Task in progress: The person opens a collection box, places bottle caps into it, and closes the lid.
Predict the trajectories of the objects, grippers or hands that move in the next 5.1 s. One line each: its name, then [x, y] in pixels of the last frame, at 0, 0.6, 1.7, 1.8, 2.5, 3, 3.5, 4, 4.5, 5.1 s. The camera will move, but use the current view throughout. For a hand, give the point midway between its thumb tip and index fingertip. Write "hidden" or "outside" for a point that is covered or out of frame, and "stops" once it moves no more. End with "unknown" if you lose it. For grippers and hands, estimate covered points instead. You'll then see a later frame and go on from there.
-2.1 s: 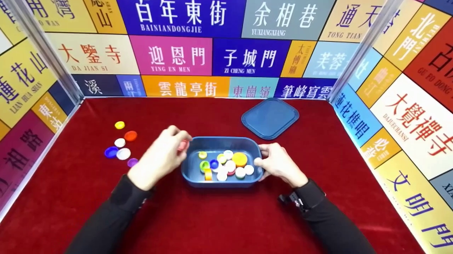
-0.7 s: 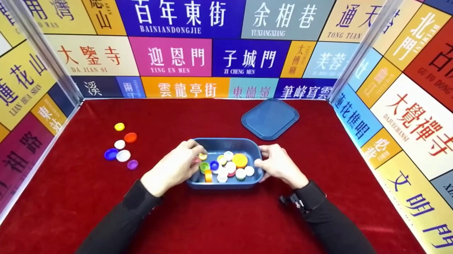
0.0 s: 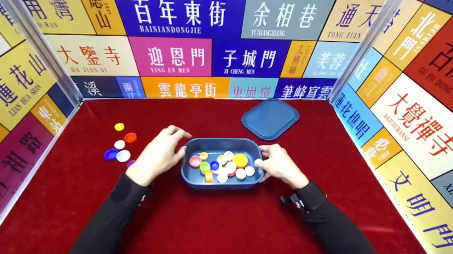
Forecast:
red bottle cap: [130, 138] [130, 138] [135, 139] [135, 139] [136, 136] [142, 133] [162, 134] [188, 145] [201, 159] [204, 163]
left hand: [193, 140] [167, 129] [143, 135] [142, 135] [145, 133] [153, 131] [173, 130] [198, 143] [210, 159] [213, 162]

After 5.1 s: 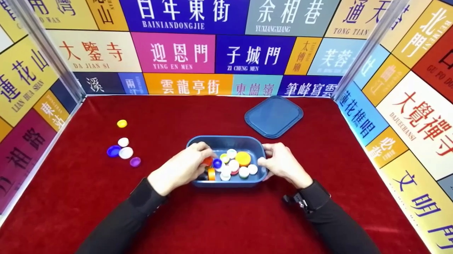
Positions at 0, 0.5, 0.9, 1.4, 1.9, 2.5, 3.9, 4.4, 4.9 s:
small yellow bottle cap: [122, 123] [122, 123] [122, 123] [122, 123] [122, 123] hidden [148, 126] [184, 142] [204, 159]
left hand: [216, 160] [215, 157] [210, 149] [199, 137] [170, 121] [141, 116] [159, 125] [194, 141] [213, 159]

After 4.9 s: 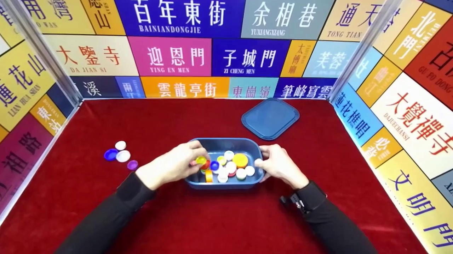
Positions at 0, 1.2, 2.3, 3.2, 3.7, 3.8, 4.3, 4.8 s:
small white bottle cap: [120, 145] [120, 145] hidden [123, 145] [128, 144] [130, 143] [151, 141] [173, 147]
left hand: [211, 161] [202, 158] [152, 135] [131, 142] [137, 140] [139, 140] [160, 138] [183, 144]

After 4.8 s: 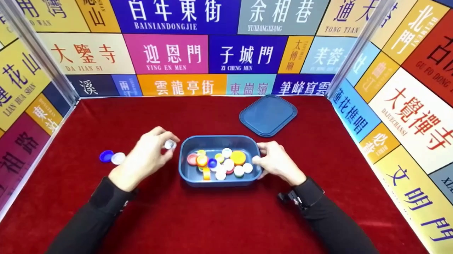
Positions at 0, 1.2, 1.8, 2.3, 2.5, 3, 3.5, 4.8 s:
small white bottle cap: [170, 145] [191, 169] stops
large blue bottle cap: [106, 156] [106, 156] [106, 156] [106, 156] hidden hidden hidden [123, 147]
left hand: [180, 142] [199, 161] [188, 150] [163, 141] [150, 141] [131, 148] [129, 151] [135, 145]

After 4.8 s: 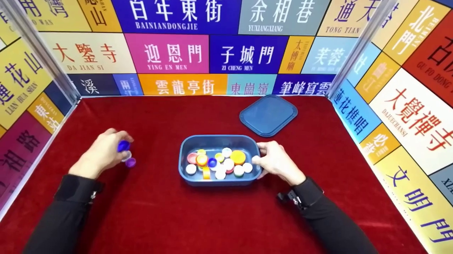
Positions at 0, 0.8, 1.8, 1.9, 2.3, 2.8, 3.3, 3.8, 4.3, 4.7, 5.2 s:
large blue bottle cap: [124, 146] [186, 161] [195, 176] stops
translucent white bottle cap: [125, 156] [125, 156] [125, 156] [125, 156] [125, 156] [127, 154] [128, 153] [129, 152] [130, 149] [131, 145] [158, 134]
left hand: [135, 144] [197, 160] [201, 161] [199, 159] [182, 142] [151, 141] [138, 146] [136, 149] [137, 148] [140, 141] [170, 129]

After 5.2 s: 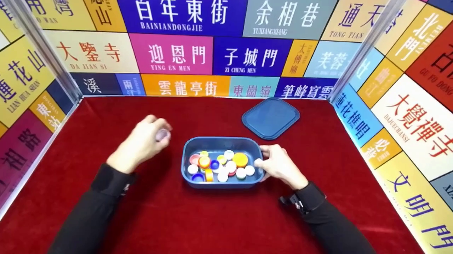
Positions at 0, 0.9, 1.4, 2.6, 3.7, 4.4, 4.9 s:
translucent white bottle cap: [162, 135] [215, 149] [214, 156] stops
purple bottle cap: [133, 163] [133, 163] [133, 163] [133, 163] [133, 163] [136, 161] [154, 148]
left hand: [174, 130] [225, 150] [223, 148] [187, 134] [149, 159] [147, 160] [165, 146]

